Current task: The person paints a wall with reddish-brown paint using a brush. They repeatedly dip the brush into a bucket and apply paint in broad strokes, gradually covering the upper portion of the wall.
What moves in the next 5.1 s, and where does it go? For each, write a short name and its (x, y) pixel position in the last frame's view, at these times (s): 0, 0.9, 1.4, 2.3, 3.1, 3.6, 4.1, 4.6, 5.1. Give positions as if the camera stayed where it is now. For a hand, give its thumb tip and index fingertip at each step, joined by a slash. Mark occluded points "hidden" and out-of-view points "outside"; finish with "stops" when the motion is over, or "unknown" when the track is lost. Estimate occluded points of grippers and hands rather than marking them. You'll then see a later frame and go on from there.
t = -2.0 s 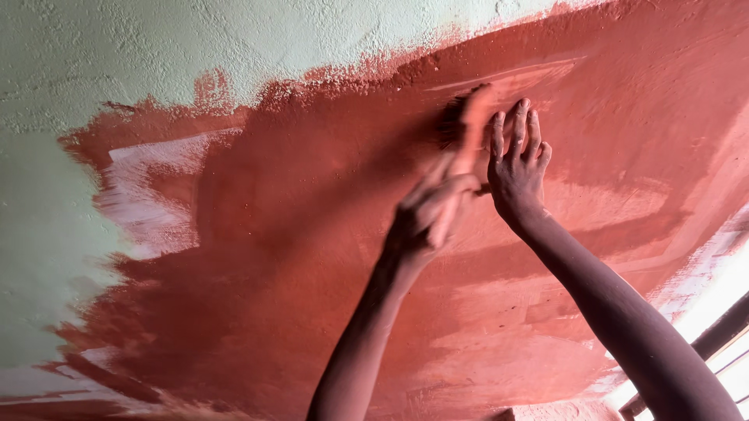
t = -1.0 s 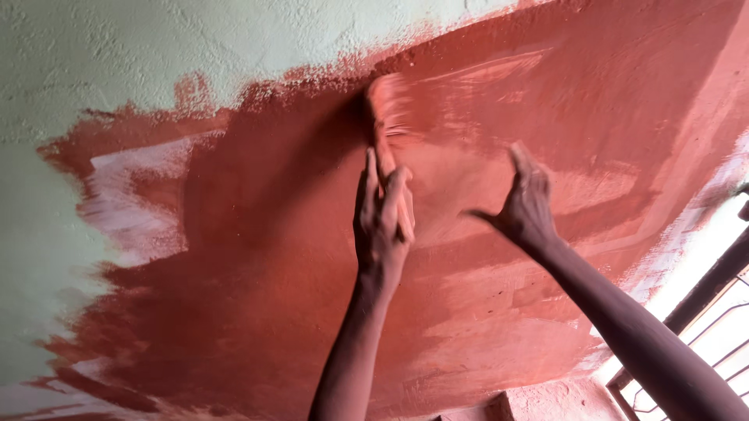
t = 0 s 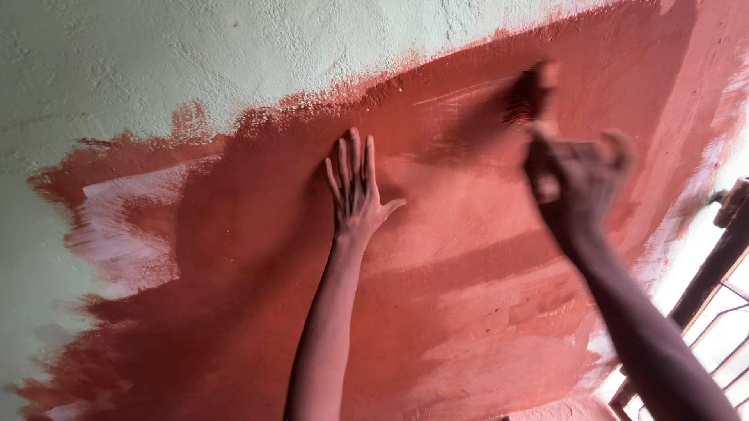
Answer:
paint-covered wide paintbrush: (540, 122) (439, 153) (547, 165) (444, 186) (481, 174) (639, 179) (505, 146) (694, 84) (735, 78)
left hand: (404, 206)/(363, 140) (408, 213)/(365, 143) (408, 212)/(364, 144) (415, 228)/(373, 162) (415, 226)/(373, 158) (414, 229)/(374, 162) (409, 226)/(373, 165) (443, 214)/(423, 157) (483, 174)/(451, 123)
right hand: (528, 155)/(524, 131) (437, 193)/(432, 169) (537, 181)/(538, 173) (455, 227)/(447, 201) (483, 207)/(480, 189) (636, 191)/(635, 186) (524, 179)/(523, 162) (675, 115)/(675, 106) (734, 98)/(735, 89)

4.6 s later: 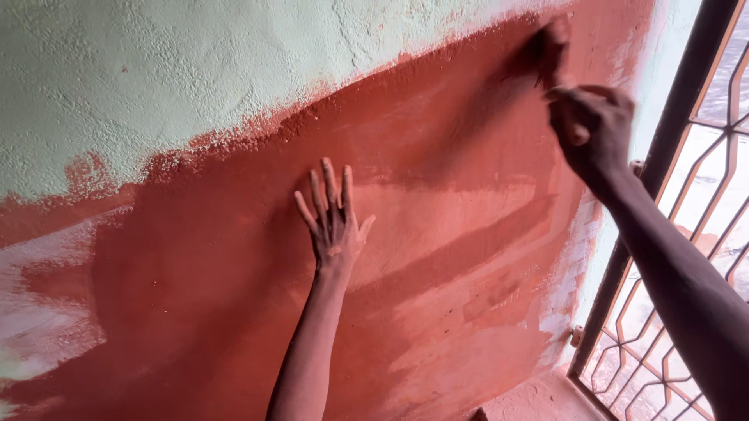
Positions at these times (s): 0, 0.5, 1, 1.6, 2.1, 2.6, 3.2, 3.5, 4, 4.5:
paint-covered wide paintbrush: (558, 80) (587, 72) (482, 170) (489, 195) (461, 244) (503, 157) (474, 189) (542, 218) (463, 202) (435, 208)
left hand: (374, 220)/(343, 169) (404, 177)/(364, 133) (384, 168)/(361, 136) (379, 172)/(360, 143) (379, 185)/(358, 158) (380, 188)/(359, 161) stops
right hand: (549, 107)/(548, 99) (589, 89)/(588, 81) (509, 206)/(500, 192) (519, 222)/(510, 198) (489, 264)/(471, 253) (526, 186)/(517, 183) (494, 213)/(492, 199) (538, 234)/(540, 222) (478, 231)/(480, 216) (448, 239)/(449, 224)

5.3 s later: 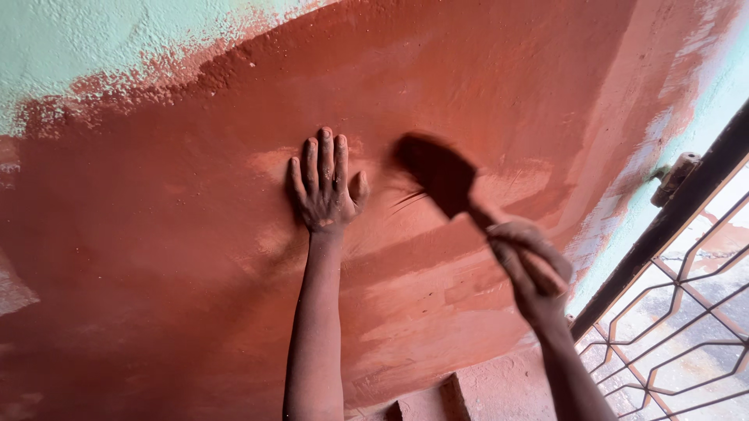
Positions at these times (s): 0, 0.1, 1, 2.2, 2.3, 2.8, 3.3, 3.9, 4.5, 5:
paint-covered wide paintbrush: (477, 210) (540, 197) (496, 210) (586, 221) (572, 226) (437, 205) (324, 186) (236, 200) (287, 208) (329, 198)
left hand: (362, 171)/(339, 137) (361, 169)/(338, 136) (361, 173)/(340, 140) (381, 189)/(379, 155) (387, 202)/(378, 157) (327, 221)/(305, 172) (320, 227)/(280, 168) (290, 209)/(287, 180) (277, 224)/(239, 185) (329, 284)/(272, 225)
right hand: (499, 243)/(501, 229) (538, 230)/(547, 213) (494, 224)/(511, 203) (576, 228)/(595, 219) (562, 232)/(582, 224) (425, 214)/(441, 195) (336, 200)/(339, 172) (255, 204)/(241, 177) (298, 228)/(282, 204) (333, 218)/(320, 195)

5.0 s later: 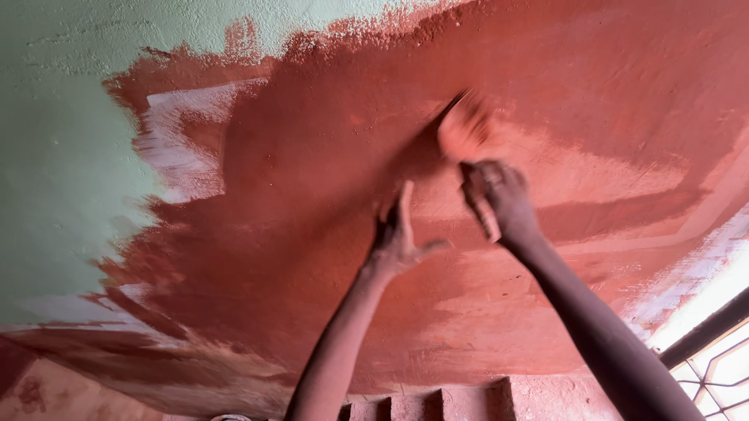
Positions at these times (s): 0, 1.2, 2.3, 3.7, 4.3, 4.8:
paint-covered wide paintbrush: (470, 166) (421, 196) (471, 159) (438, 162) (460, 134) (301, 160)
left hand: (444, 244)/(405, 182) (433, 222)/(437, 205) (467, 182)/(468, 158) (409, 174)/(412, 159) (451, 154)/(454, 140) (335, 169)/(335, 156)
right hand: (466, 185)/(465, 160) (476, 216)/(486, 176) (507, 116)/(539, 81) (516, 117)/(539, 85) (501, 128)/(534, 80) (486, 114)/(523, 45)

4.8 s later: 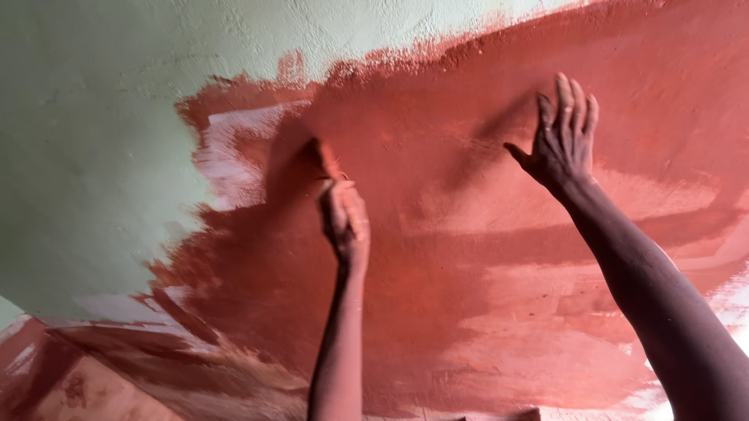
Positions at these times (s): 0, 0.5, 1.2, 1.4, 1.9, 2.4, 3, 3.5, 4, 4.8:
paint-covered wide paintbrush: (335, 185) (410, 181) (398, 187) (381, 200) (445, 173) (337, 194) (378, 159) (408, 140) (350, 144) (391, 139)
left hand: (364, 194)/(364, 182) (421, 192)/(410, 182) (396, 204)/(395, 190) (387, 217)/(382, 199) (457, 192)/(459, 186) (358, 210)/(350, 194) (384, 190)/(388, 172) (410, 157)/(415, 159) (363, 169)/(358, 150) (386, 155)/(383, 164)
right hand: (507, 152)/(541, 92) (517, 172)/(518, 80) (515, 172)/(514, 85) (514, 172)/(514, 85) (516, 174)/(515, 88) (513, 167)/(515, 89) (514, 173)/(517, 91) (535, 136)/(523, 89) (517, 164)/(521, 91) (532, 150)/(523, 98)

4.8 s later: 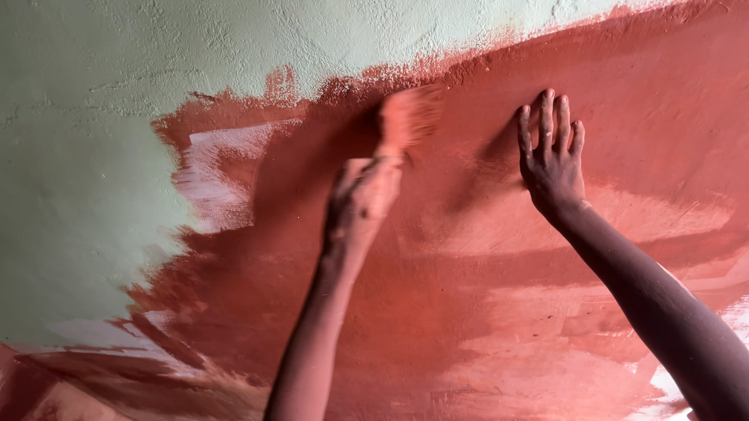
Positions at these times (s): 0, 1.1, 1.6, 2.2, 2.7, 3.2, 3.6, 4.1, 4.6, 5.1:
paint-covered wide paintbrush: (389, 152) (407, 150) (391, 160) (438, 149) (373, 151) (457, 137) (368, 156) (447, 142) (487, 149) (481, 145)
left hand: (383, 169)/(380, 178) (421, 174)/(417, 154) (408, 182)/(397, 154) (458, 176)/(455, 161) (383, 185)/(379, 169) (469, 171)/(469, 149) (373, 184)/(371, 167) (461, 180)/(461, 161) (482, 183)/(478, 165) (488, 177)/(486, 158)
right hand: (536, 161)/(528, 107) (536, 157)/(523, 113) (534, 158)/(524, 115) (533, 162)/(523, 115) (531, 159)/(521, 117) (534, 156)/(525, 116) (534, 162)/(526, 118) (570, 167)/(592, 62) (568, 167)/(585, 74) (562, 155)/(585, 71)

